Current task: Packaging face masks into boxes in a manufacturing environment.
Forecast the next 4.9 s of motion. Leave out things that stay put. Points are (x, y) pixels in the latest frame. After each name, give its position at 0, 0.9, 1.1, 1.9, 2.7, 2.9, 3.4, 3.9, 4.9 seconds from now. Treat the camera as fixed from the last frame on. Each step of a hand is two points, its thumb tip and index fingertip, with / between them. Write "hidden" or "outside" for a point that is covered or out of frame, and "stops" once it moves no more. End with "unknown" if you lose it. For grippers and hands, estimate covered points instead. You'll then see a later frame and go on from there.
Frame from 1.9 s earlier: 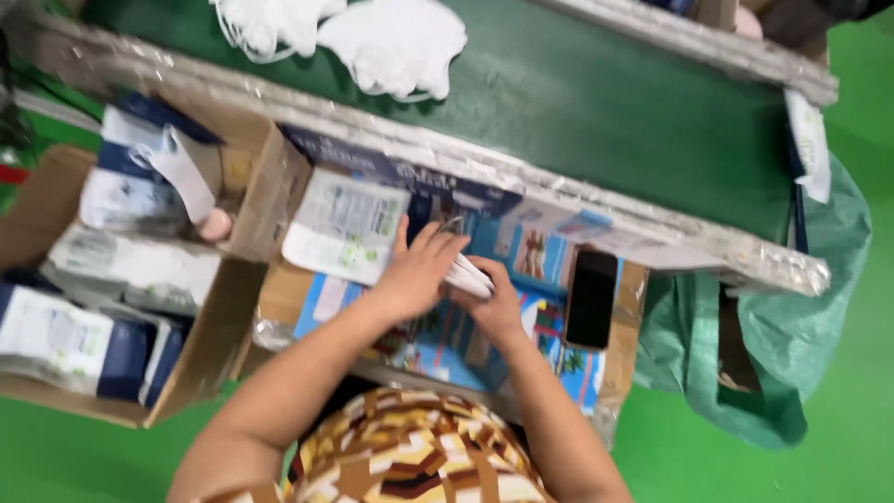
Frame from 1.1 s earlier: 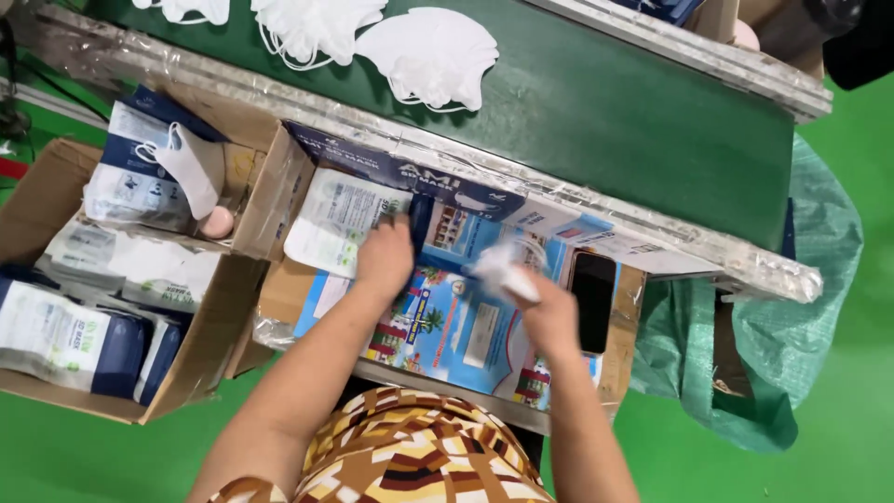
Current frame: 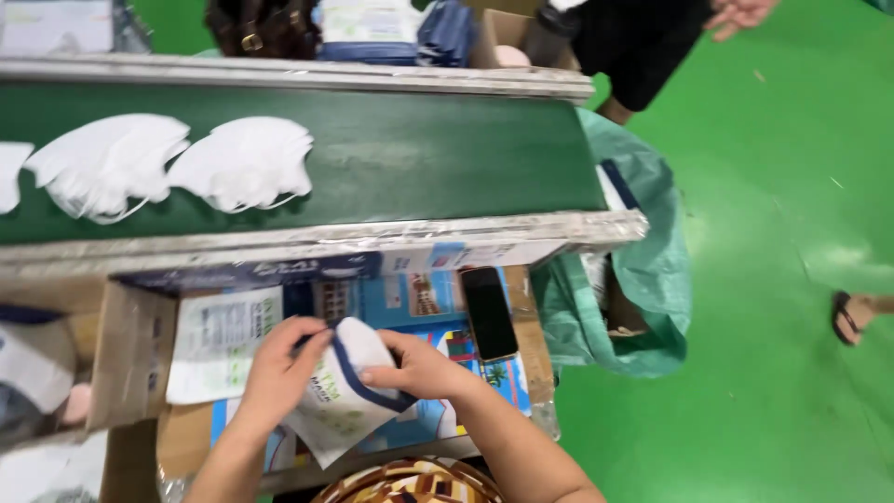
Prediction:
white and navy mask pouch: (339, 398) (329, 396) (344, 377) (437, 195) (437, 195) (437, 195) (437, 195) (437, 195) hidden
stack of white face masks: (244, 163) (244, 163) (244, 163) (228, 139) (363, 349) (365, 350) (364, 336) (365, 353) (346, 350)
left hand: (322, 338)/(321, 332) (337, 369)/(334, 358) (325, 360)/(323, 348) (259, 179)/(232, 155) (346, 371)/(349, 323) (350, 370)/(353, 318) (350, 361)/(339, 299) (311, 363)/(310, 321) (326, 357)/(311, 348)
right hand: (367, 372)/(355, 355) (360, 369)/(361, 359) (356, 368)/(366, 361) (379, 357)/(377, 349) (364, 369)/(371, 318) (361, 380)/(363, 329) (364, 363)/(371, 322) (380, 364)/(376, 349) (347, 355)/(349, 334)

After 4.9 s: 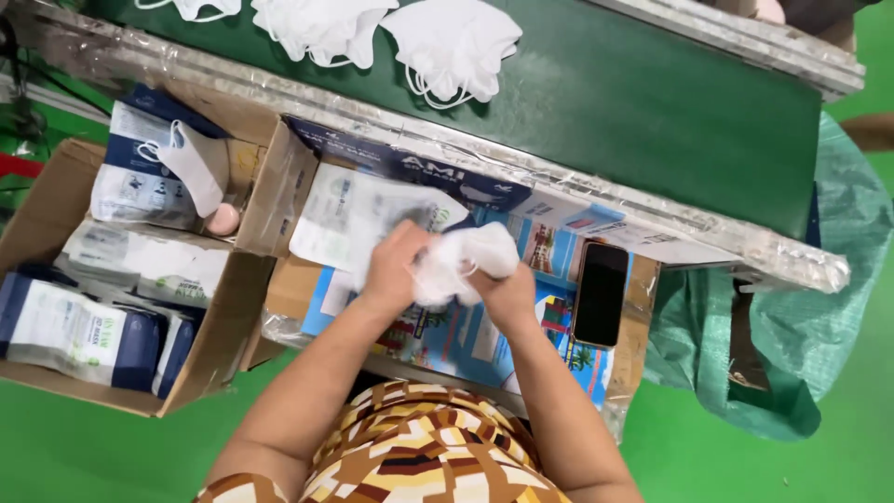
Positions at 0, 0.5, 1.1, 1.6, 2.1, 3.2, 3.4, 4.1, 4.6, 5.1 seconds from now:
stack of white face masks: (465, 261) (477, 252) (484, 270) hidden hidden hidden hidden hidden hidden hidden
white and navy mask pouch: (395, 224) (417, 227) (435, 297) (451, 277) (436, 333) (749, 138) stops
stack of white face masks: (450, 46) (450, 46) (450, 46) (450, 46) (450, 46) (508, 211) (498, 238) (480, 276) (515, 320) (478, 271)
white and navy mask pouch: (328, 217) (328, 217) (328, 217) (328, 217) (328, 217) (328, 217) (328, 217) (328, 217) (353, 222) (348, 217)
left hand: (449, 261)/(439, 246) (447, 260)/(450, 220) (458, 239)/(452, 237) (456, 225)/(449, 216) (465, 279)/(461, 268) (458, 222)/(470, 199) (448, 255)/(443, 206) (457, 281)/(486, 248) (414, 239)/(426, 215) (414, 240)/(411, 233)
right hand: (464, 266)/(472, 248) (467, 277)/(469, 263) (479, 308)/(470, 288) (483, 288)/(483, 261) (473, 282)/(471, 275) (537, 269)/(566, 198) (500, 264)/(521, 228) (468, 294)/(473, 270) (514, 300)/(513, 292) (499, 285)/(490, 258)

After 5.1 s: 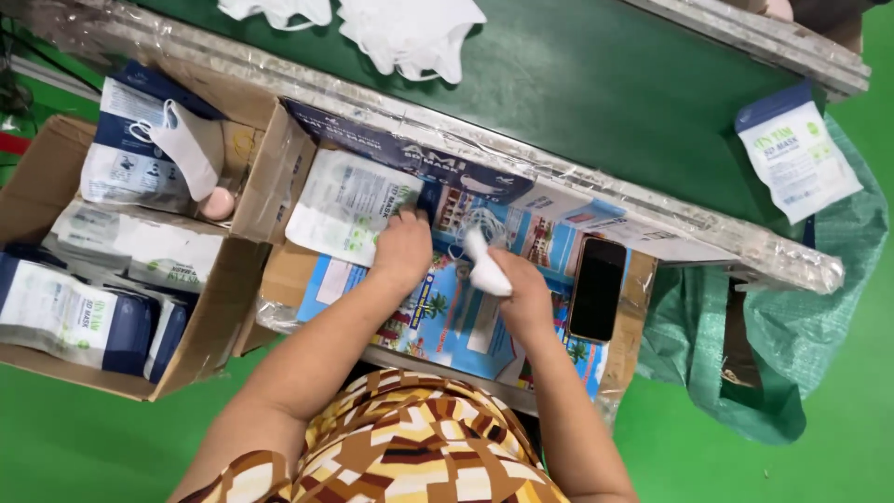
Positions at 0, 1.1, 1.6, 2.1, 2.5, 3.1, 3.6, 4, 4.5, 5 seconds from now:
white and navy mask pouch: (356, 207) (439, 304) (431, 316) (591, 184) (797, 136) stops
stack of white face masks: (409, 32) (409, 32) (409, 32) (409, 32) outside (499, 277) (491, 296) (484, 297) (509, 295) (469, 297)
white and navy mask pouch: hidden (393, 235) (393, 235) (393, 235) (393, 235) (393, 235) (393, 235) (393, 235) (355, 218) (354, 219)
left hand: (417, 234)/(414, 227) (456, 253)/(452, 250) (465, 277)/(459, 267) (459, 125)/(430, 59) (466, 57)/(463, 17) (461, 294)/(472, 213) (464, 294)/(487, 255) (461, 302)/(495, 258) (429, 252)/(444, 226) (414, 228)/(408, 223)
right hand: (501, 282)/(494, 255) (470, 308)/(461, 294) (475, 284)/(479, 267) (598, 237)/(573, 232) (540, 259)/(529, 247) (490, 295)/(518, 253) (473, 301)/(489, 273) (456, 309)/(489, 265) (515, 304)/(503, 280) (489, 302)/(489, 287)

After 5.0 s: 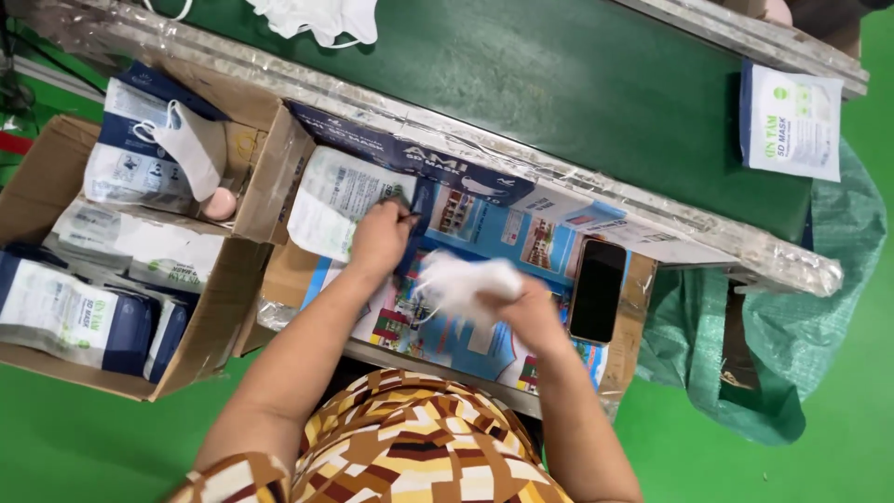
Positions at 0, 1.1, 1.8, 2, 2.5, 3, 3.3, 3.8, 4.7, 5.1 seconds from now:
white and navy mask pouch: (352, 205) (433, 308) (443, 297) (448, 279) (795, 132) stops
stack of white face masks: (316, 17) (316, 17) (316, 17) (316, 17) (441, 9) (493, 227) (475, 265) (477, 281) (480, 271) (449, 271)
white and navy mask pouch: hidden (363, 204) (363, 204) (363, 204) (363, 204) (363, 204) (363, 204) (363, 204) (363, 210) (406, 215)
left hand: (411, 220)/(405, 216) (462, 258)/(459, 255) (460, 266)/(452, 259) (455, 246)/(450, 240) (480, 72)/(455, 8) (464, 241)/(477, 202) (455, 298)/(468, 224) (459, 306)/(478, 249) (415, 220)/(405, 219) (443, 263)/(436, 255)
right hand: (486, 294)/(486, 280) (462, 310)/(451, 298) (473, 284)/(477, 282) (485, 287)/(491, 288) (528, 255)/(516, 246) (525, 248)/(524, 211) (470, 298)/(510, 247) (459, 304)/(483, 261) (497, 287)/(504, 256) (463, 277)/(465, 254)

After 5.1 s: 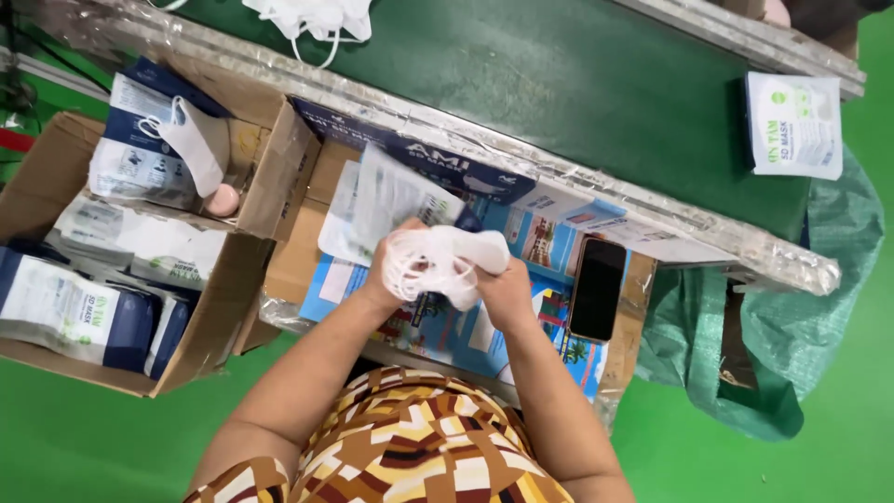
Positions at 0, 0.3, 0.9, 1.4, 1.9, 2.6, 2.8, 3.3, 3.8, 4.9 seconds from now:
stack of white face masks: (447, 263) (478, 241) hidden hidden hidden hidden hidden hidden hidden hidden
white and navy mask pouch: (402, 205) (396, 213) (435, 299) (436, 303) (694, 121) (839, 129) stops
stack of white face masks: (311, 15) (311, 15) (311, 15) (311, 15) outside (519, 217) (489, 265) (491, 277) (565, 274) (497, 256)
white and navy mask pouch: (339, 217) (339, 217) (339, 217) (339, 217) (339, 217) (339, 217) (339, 217) (339, 217) (395, 202) (430, 255)
left hand: (441, 254)/(434, 246) (456, 246)/(445, 245) (472, 250)/(465, 245) (463, 264)/(456, 259) (447, 65)/outside (470, 227)/(463, 162) (460, 285)/(479, 207) (474, 274)/(511, 237) (445, 241)/(441, 230) (469, 249)/(465, 226)
right hand: (462, 268)/(463, 245) (468, 258)/(465, 251) (465, 294)/(461, 292) (471, 267)/(468, 262) (584, 232)/(569, 213) (524, 246)/(533, 213) (489, 278)/(519, 230) (470, 280)/(482, 253) (556, 262)/(555, 245) (477, 281)/(471, 269)

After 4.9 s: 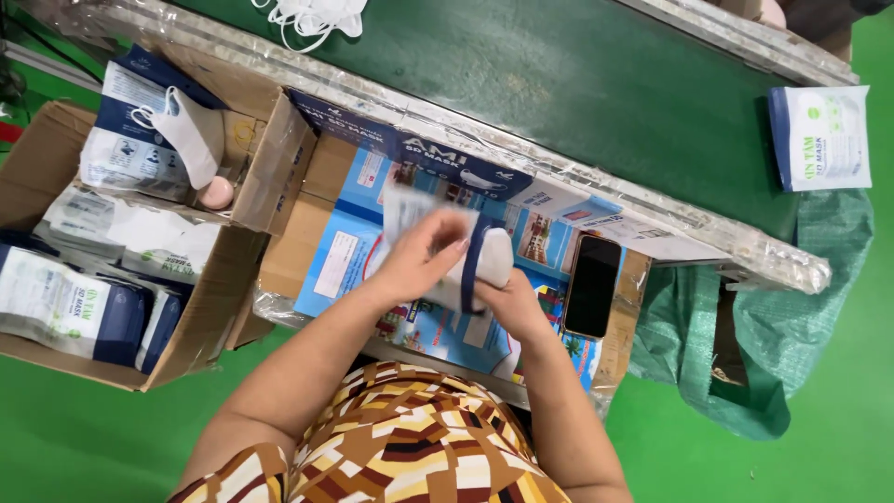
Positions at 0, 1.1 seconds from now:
white and navy mask pouch: (436, 251) (353, 355)
left hand: (466, 250)/(462, 227) (437, 281)/(435, 270)
right hand: (471, 283)/(466, 271) (488, 273)/(481, 264)

